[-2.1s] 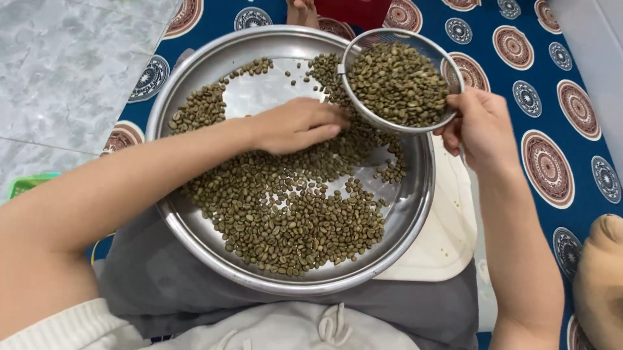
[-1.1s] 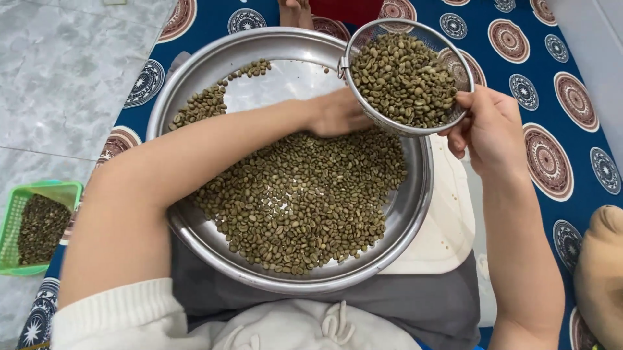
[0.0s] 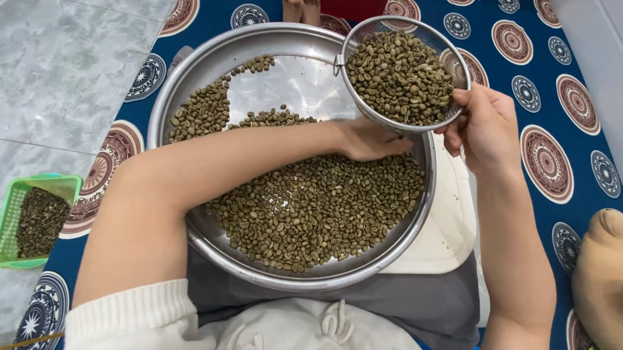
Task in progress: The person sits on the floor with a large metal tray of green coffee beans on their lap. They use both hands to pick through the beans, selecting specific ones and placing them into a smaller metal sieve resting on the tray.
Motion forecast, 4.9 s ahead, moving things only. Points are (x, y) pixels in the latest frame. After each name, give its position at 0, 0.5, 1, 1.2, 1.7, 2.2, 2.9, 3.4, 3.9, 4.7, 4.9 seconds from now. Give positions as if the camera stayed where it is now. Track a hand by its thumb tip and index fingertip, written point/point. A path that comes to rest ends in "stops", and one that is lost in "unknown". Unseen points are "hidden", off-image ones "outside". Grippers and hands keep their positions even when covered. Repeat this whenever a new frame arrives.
small round metal sieve: (405, 73) (359, 76) (319, 77) stops
left hand: (410, 143)/(416, 129) (359, 204)/(379, 192) (332, 225)/(353, 193) (323, 177)/(328, 148) (290, 142)/(292, 135) (290, 144)/(287, 140) (295, 154)/(301, 151) (278, 129)/(294, 122) (281, 136)/(294, 135) stops
right hand: (463, 92)/(456, 103) (412, 88)/(402, 93) (383, 93)/(394, 80) (381, 149)/(374, 138) (373, 182)/(370, 177) (387, 209)/(385, 207) (353, 229)/(348, 226) (335, 236)/(319, 240) (349, 182)/(342, 180) (332, 183)/(332, 183) (344, 146)/(345, 148)

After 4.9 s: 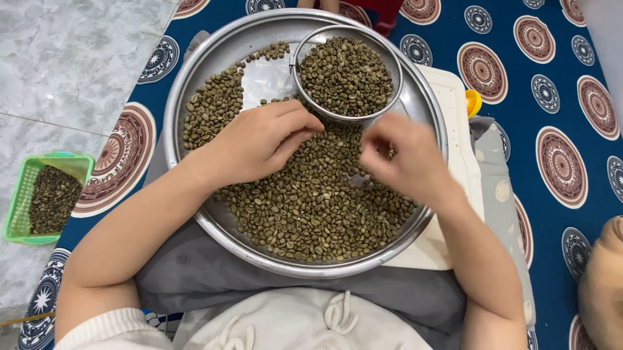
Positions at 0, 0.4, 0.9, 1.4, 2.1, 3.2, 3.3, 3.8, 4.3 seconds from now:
left hand: (306, 129)/(316, 131) (305, 130)/(315, 132) (307, 131)/(317, 134) (308, 132)/(318, 136) (306, 132)/(316, 135) (277, 136)/(284, 130) (268, 144)/(273, 139) (266, 186)/(269, 175) (288, 135)/(297, 132)
right hand: (364, 144)/(366, 147) (369, 108)/(361, 100) (373, 165)/(369, 162) (361, 154)/(370, 157) (372, 162)/(373, 154) (386, 157)/(381, 154) (380, 162)/(374, 156) (353, 194)/(344, 183) (374, 159)/(369, 152)

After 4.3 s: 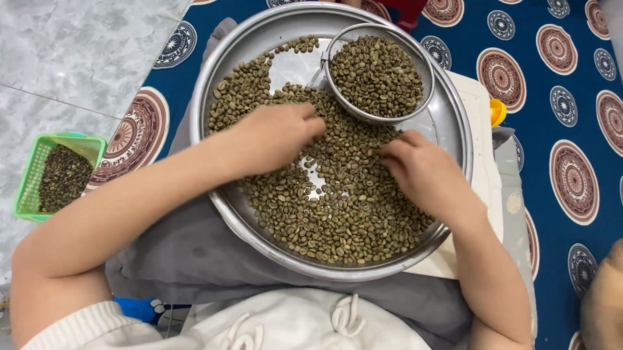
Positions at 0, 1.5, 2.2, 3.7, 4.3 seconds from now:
left hand: (304, 132)/(313, 130) (286, 130)/(305, 131) (284, 133)/(302, 137) (346, 87)/(341, 79) (280, 107)/(284, 104)
right hand: (390, 162)/(385, 155) (371, 186)/(368, 185) (361, 181)/(359, 181) (343, 199)/(341, 186) (325, 169)/(322, 163)

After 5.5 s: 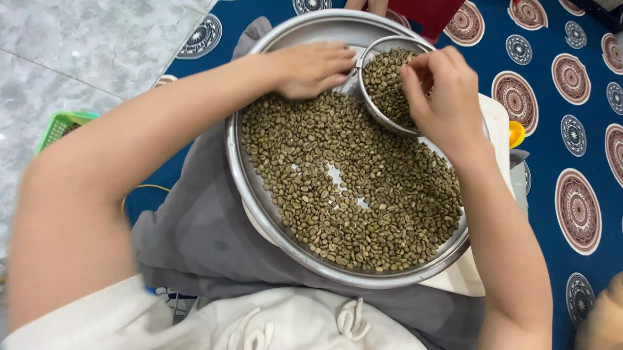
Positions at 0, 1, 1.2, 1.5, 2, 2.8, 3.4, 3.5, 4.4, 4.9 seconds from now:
left hand: (345, 81)/(355, 62) (344, 178)/(341, 165) (353, 225)/(355, 190) (326, 158)/(341, 164) (333, 183)/(340, 186) (354, 156)/(366, 158) (341, 142)/(359, 144) (342, 154)/(359, 152) (326, 174)/(337, 177) (314, 160)/(334, 159)
right hand: (406, 70)/(411, 71) (373, 206)/(371, 178) (372, 220)/(365, 198) (399, 199)/(391, 187) (383, 188)/(379, 176) (390, 181)/(383, 172) (383, 189)/(373, 183) (371, 195)/(365, 189) (388, 192)/(386, 186) (374, 191)/(374, 190)

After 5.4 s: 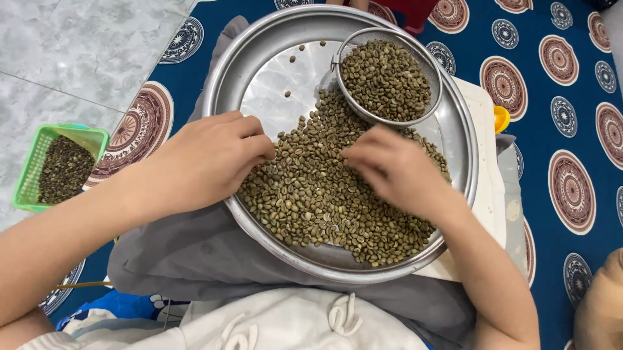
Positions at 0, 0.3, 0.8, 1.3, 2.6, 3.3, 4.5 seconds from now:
left hand: (253, 159)/(265, 153) (263, 185)/(270, 181) (288, 218)/(291, 203) (274, 218)/(282, 187) (350, 149)/(366, 144) (316, 189)/(328, 184) (282, 210)/(286, 197)
right hand: (357, 164)/(344, 154) (378, 171)/(377, 161) (328, 178)/(323, 179) (411, 81)/(415, 82) (406, 173)/(396, 162) (375, 192)/(362, 179) (347, 229)/(343, 223)

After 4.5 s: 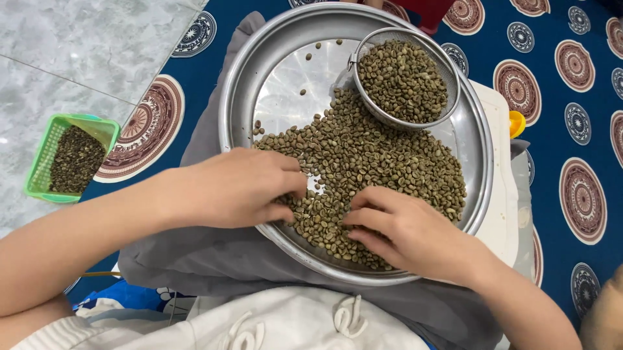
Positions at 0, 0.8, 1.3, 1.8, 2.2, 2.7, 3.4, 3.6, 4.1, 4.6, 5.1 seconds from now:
left hand: (290, 211)/(294, 198) (323, 133)/(328, 133) (319, 185)/(324, 185) (322, 171)/(329, 181) (297, 201)/(312, 196) (319, 196)/(332, 193) (318, 188)/(318, 188) (311, 186)/(317, 188) (297, 190)/(304, 187) (317, 185)/(325, 184) (326, 179)/(332, 182)
right hand: (355, 233)/(351, 226) (352, 196)/(340, 188) (359, 205)/(348, 200) (373, 218)/(351, 212) (345, 213)/(343, 211) (355, 205)/(355, 205) (341, 205)/(339, 201) (345, 201)/(344, 199) (420, 99)/(417, 98) (354, 202)/(352, 201) (409, 87)/(410, 86)

